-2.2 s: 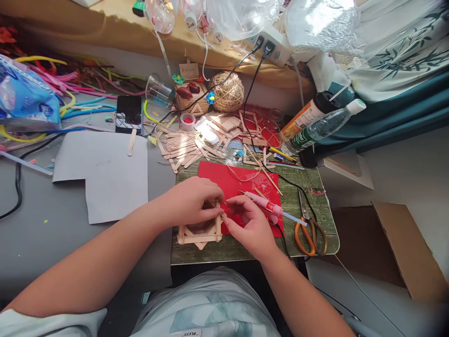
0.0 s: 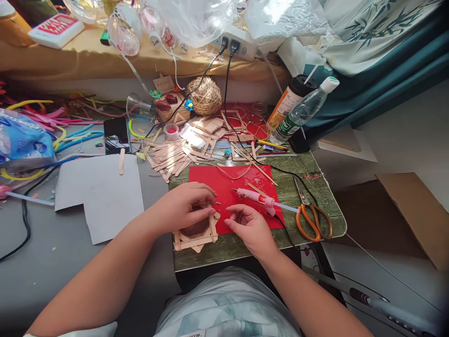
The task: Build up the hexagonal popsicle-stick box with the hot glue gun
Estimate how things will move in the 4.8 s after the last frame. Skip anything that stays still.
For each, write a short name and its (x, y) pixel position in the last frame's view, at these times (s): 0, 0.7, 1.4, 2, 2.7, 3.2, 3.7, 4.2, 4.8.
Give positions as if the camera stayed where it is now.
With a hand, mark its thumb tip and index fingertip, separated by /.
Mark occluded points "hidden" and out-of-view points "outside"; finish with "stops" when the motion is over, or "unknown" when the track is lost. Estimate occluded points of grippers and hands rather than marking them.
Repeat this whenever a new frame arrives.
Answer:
left hand: (214, 211)/(215, 208) (205, 197)/(209, 192) (211, 209)/(211, 206) (210, 209)/(212, 206) (210, 208)/(211, 205) (210, 208)/(211, 206) (210, 208)/(211, 205) (210, 207)/(211, 205) (185, 170)/(191, 173)
right hand: (223, 220)/(226, 211) (227, 219)/(233, 233) (212, 215)/(220, 215) (218, 217)/(218, 225) (229, 213)/(219, 211) (229, 228)/(216, 221) (226, 229)/(212, 220) (226, 230)/(212, 208) (233, 221)/(229, 230)

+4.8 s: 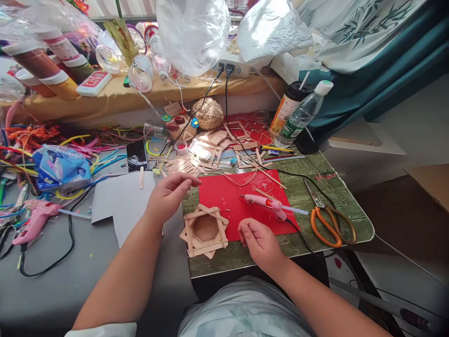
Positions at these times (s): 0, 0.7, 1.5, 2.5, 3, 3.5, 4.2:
popsicle-stick box: (205, 230) (209, 231) (200, 225) (190, 186) (207, 214) (205, 220) (211, 196)
pink hot glue gun: (267, 203) (267, 203) (267, 203) (267, 203) (268, 204) (277, 195) (277, 195)
left hand: (193, 181)/(199, 184) (212, 261)/(207, 205) (192, 256)/(207, 194) (187, 209)/(186, 156) (195, 240)/(206, 188) (194, 242)/(209, 198) (200, 213)/(218, 174)
right hand: (241, 226)/(239, 235) (246, 227)/(247, 240) (241, 231)/(242, 234) (254, 248)/(247, 246) (273, 216)/(272, 203) (285, 208)/(293, 196) (253, 248)/(246, 232)

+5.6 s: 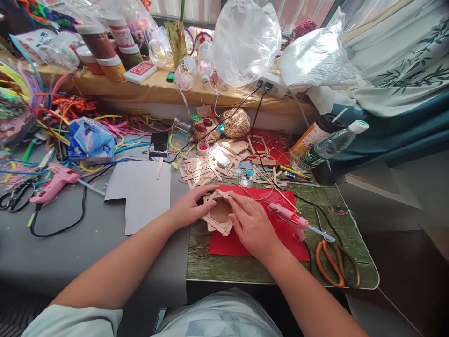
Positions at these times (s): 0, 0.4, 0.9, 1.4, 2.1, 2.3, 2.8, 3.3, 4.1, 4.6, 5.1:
piece of jute twine: (257, 199) (257, 199) (257, 199) (256, 199) (139, 155) (48, 173) (207, 219) (204, 222) (212, 215) (217, 216) (217, 213)
left hand: (216, 202)/(219, 188) (216, 202)/(219, 188) (190, 178)/(192, 176) (186, 182)/(186, 181) (88, 138)/(91, 153) outside/(20, 152) (218, 280)/(221, 284) (198, 238)/(201, 241) (210, 212)/(202, 211) (212, 211)/(205, 210) (211, 204)/(204, 203)
right hand: (233, 215)/(226, 196) (226, 207)/(223, 191) (243, 232)/(245, 236) (251, 241)/(246, 238) (251, 250)/(250, 251) (251, 248)/(250, 252) (221, 270)/(209, 264) (214, 262)/(213, 273) (226, 232)/(219, 225) (218, 237)/(206, 232) (218, 232)/(208, 231)

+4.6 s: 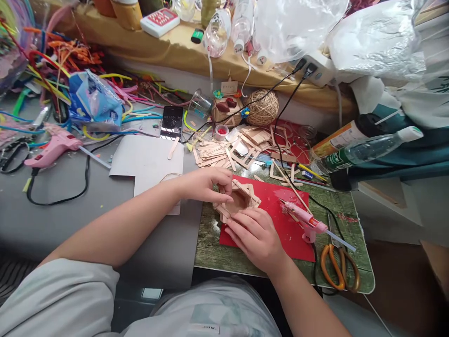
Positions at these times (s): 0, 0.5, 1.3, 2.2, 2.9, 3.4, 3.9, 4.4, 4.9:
pink hot glue gun: (304, 218) (304, 218) (304, 218) (326, 223) (264, 244) (263, 249) (261, 248) stops
piece of jute twine: (226, 206) (227, 203) (216, 199) (214, 197) (216, 200) stops
left hand: (234, 203)/(224, 201) (231, 195)/(222, 193) (232, 187)/(229, 186) (234, 190)/(239, 181) stops
right hand: (234, 230)/(224, 224) (235, 226)/(227, 223) (239, 234)/(243, 224) (314, 223)/(313, 222) (254, 250)/(258, 251) (256, 253)/(261, 258) (255, 250)/(262, 256) stops

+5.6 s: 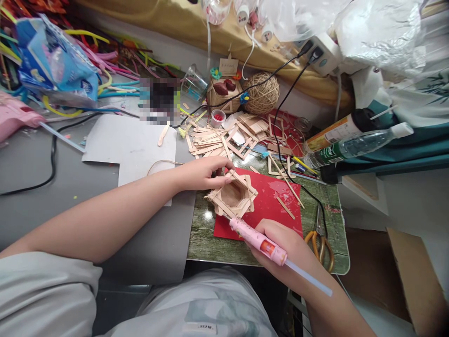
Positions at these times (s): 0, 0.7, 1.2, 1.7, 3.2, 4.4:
pink hot glue gun: (259, 242) (325, 227) (309, 199) (305, 198) (298, 194) (298, 194)
piece of jute twine: (209, 193) (216, 188) (221, 180) (220, 180) (222, 183) (222, 184)
left hand: (230, 181)/(234, 173) (231, 176)/(233, 166) (228, 172)/(226, 168) (226, 172)/(226, 169) (228, 173)/(219, 173) (216, 172)/(229, 168)
right hand: (252, 244)/(259, 249) (307, 225)/(302, 208) (301, 201)/(301, 197) (302, 205)/(300, 200) (228, 203)/(217, 200) (229, 221)/(225, 219)

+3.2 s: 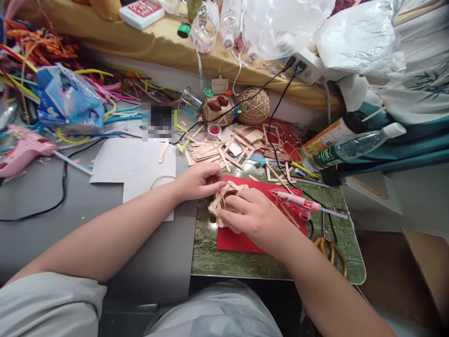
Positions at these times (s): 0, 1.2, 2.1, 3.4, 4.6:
left hand: (225, 185)/(217, 186) (213, 185)/(226, 180) (218, 182)/(227, 178) (220, 181)/(225, 180) (217, 181)/(222, 182)
right hand: (227, 215)/(216, 213) (230, 233)/(224, 232) (227, 231)/(228, 228) (228, 229)/(225, 231) (226, 231)/(223, 230)

